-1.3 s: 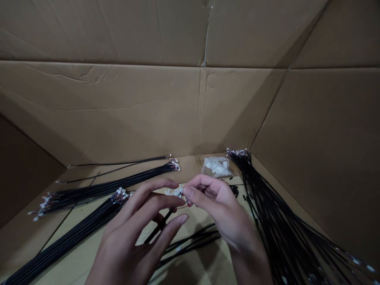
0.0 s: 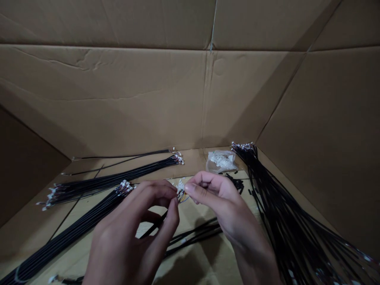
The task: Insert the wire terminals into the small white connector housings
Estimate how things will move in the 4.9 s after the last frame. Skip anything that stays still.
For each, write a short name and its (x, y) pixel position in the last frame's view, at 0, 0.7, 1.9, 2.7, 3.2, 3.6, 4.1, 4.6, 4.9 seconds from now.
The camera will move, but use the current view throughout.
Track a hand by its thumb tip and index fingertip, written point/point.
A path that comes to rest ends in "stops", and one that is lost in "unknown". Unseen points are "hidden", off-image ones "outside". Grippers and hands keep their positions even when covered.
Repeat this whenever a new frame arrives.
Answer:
black cable with colored wires: (157, 225) (158, 218) (182, 199) (182, 194) (184, 198) (162, 223) (161, 221) (163, 220) (182, 199)
small white connector housing: (185, 189) (184, 192) (189, 188) (190, 184) (190, 188) (185, 188) (183, 189) (184, 190) (188, 189)
left hand: (176, 200)/(181, 204) (175, 198)/(179, 199) (182, 200)/(179, 208) (179, 192)/(180, 202) (182, 195)/(183, 202) (177, 196)/(180, 201) (173, 195)/(176, 202) (173, 195)/(176, 202) (180, 195)/(182, 203)
right hand: (182, 183)/(185, 193) (180, 184)/(187, 197) (187, 183)/(195, 192) (187, 179)/(192, 189) (187, 183)/(192, 193) (182, 183)/(188, 190) (182, 182)/(189, 194) (182, 183)/(190, 196) (184, 182)/(193, 194)

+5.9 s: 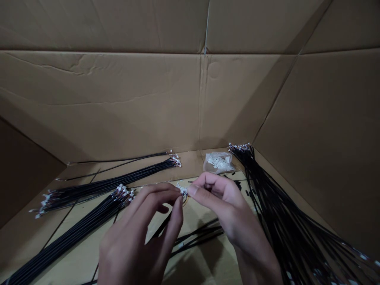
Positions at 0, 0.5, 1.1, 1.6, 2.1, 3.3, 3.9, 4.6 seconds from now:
black cable with colored wires: (161, 226) (162, 223) (160, 223) (152, 235) (153, 233) (162, 222) (157, 228) (161, 224)
small white connector housing: (187, 191) (185, 192) (185, 191) (183, 193) stops
left hand: (179, 200)/(180, 201) (176, 199)/(180, 200) (174, 200)/(178, 199) (187, 210)/(178, 206) (172, 204)/(173, 202) (165, 202)/(170, 210) (168, 202)/(174, 211) (167, 205)/(174, 212)
right hand: (184, 183)/(193, 198) (182, 184)/(192, 199) (182, 184)/(189, 198) (178, 186)/(185, 197) (177, 187)/(182, 195) (176, 185)/(182, 197) (178, 185)/(184, 193) (177, 187)/(182, 189)

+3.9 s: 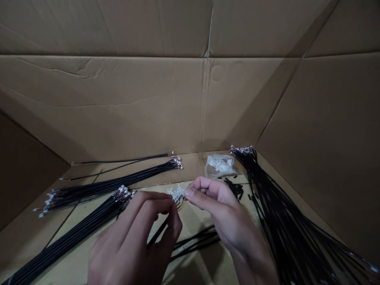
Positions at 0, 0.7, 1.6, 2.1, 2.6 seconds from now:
black cable with colored wires: (159, 232) (162, 227) (163, 226) (163, 225) (167, 219)
right hand: (180, 188)/(185, 196) (179, 190)/(184, 192) (179, 190)/(185, 195) (179, 192)/(187, 201) (180, 193)/(191, 205)

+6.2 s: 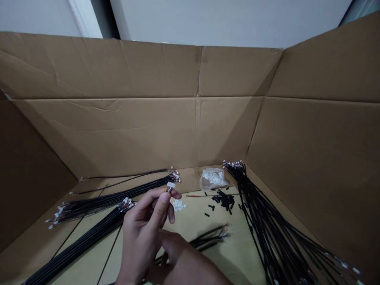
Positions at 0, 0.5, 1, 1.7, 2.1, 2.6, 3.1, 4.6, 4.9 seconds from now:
black cable with colored wires: (159, 230) (169, 239) (189, 251) (278, 232) hidden hidden hidden hidden hidden
small white connector housing: (171, 185) (181, 189) (228, 184) hidden hidden hidden hidden hidden hidden
black cable with colored wires: (199, 237) (199, 237) (199, 237) (155, 261) (147, 218) (140, 218) (169, 209) (156, 214) (149, 209)
left hand: (171, 195)/(176, 200) (185, 201)/(189, 198) (219, 215)/(208, 187) (222, 235)/(219, 223) (180, 187)/(177, 184) (167, 199)/(166, 199) (183, 193)/(188, 205) (170, 204)/(177, 206) (168, 201)/(171, 207)

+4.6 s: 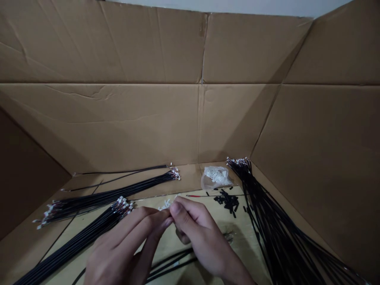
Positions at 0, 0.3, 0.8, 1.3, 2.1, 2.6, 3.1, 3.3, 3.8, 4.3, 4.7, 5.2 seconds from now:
black cable with colored wires: (142, 240) (134, 231) (128, 233) (128, 234) (131, 234) (134, 234) (125, 238) (127, 245) (146, 228) (148, 216) (147, 220) (131, 230)
short black sleeve: hidden hidden (171, 211) (165, 215) (161, 217) (156, 229) (152, 224) hidden hidden hidden hidden hidden
short black sleeve: hidden hidden hidden hidden hidden hidden hidden hidden hidden hidden (176, 206) (164, 214)
left hand: (163, 222)/(173, 222) (161, 216)/(165, 223) (156, 217)/(160, 229) (155, 219)/(157, 235) (148, 223)/(158, 225) (157, 235)/(157, 208) (145, 231)/(150, 230) (158, 236)/(159, 240) (167, 238)/(165, 217) (163, 213)/(166, 217) (158, 220)/(162, 222) (156, 219)/(156, 231)
right hand: (170, 198)/(177, 227) (176, 202)/(176, 212) (172, 196)/(169, 209) (167, 205)/(165, 213) (162, 211)/(158, 219) (157, 223)/(152, 230) (158, 226)/(152, 227) (159, 221)/(163, 241) (162, 214)/(172, 230) (183, 192)/(177, 181) (173, 188)/(174, 201) (166, 207)/(168, 213)

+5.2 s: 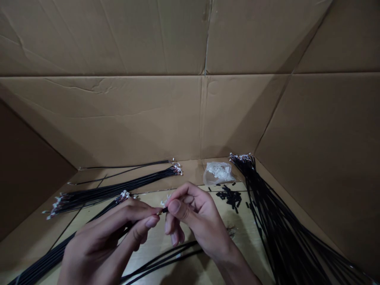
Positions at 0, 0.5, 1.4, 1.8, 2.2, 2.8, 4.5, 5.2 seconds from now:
black cable with colored wires: (131, 225) (141, 221) (139, 226) (137, 228) (148, 229) (124, 215) hidden hidden
left hand: (156, 215)/(157, 226) (149, 227)/(157, 222) (168, 217)/(166, 230) (173, 218)/(168, 218) (176, 220)/(178, 220) (147, 205)/(156, 195) unknown
right hand: (167, 202)/(169, 208) (168, 197)/(167, 208) (171, 207)/(175, 218) (174, 203)/(176, 217) (175, 201)/(187, 219) (181, 196)/(183, 195) (183, 212)/(179, 219) (178, 210)/(174, 218)

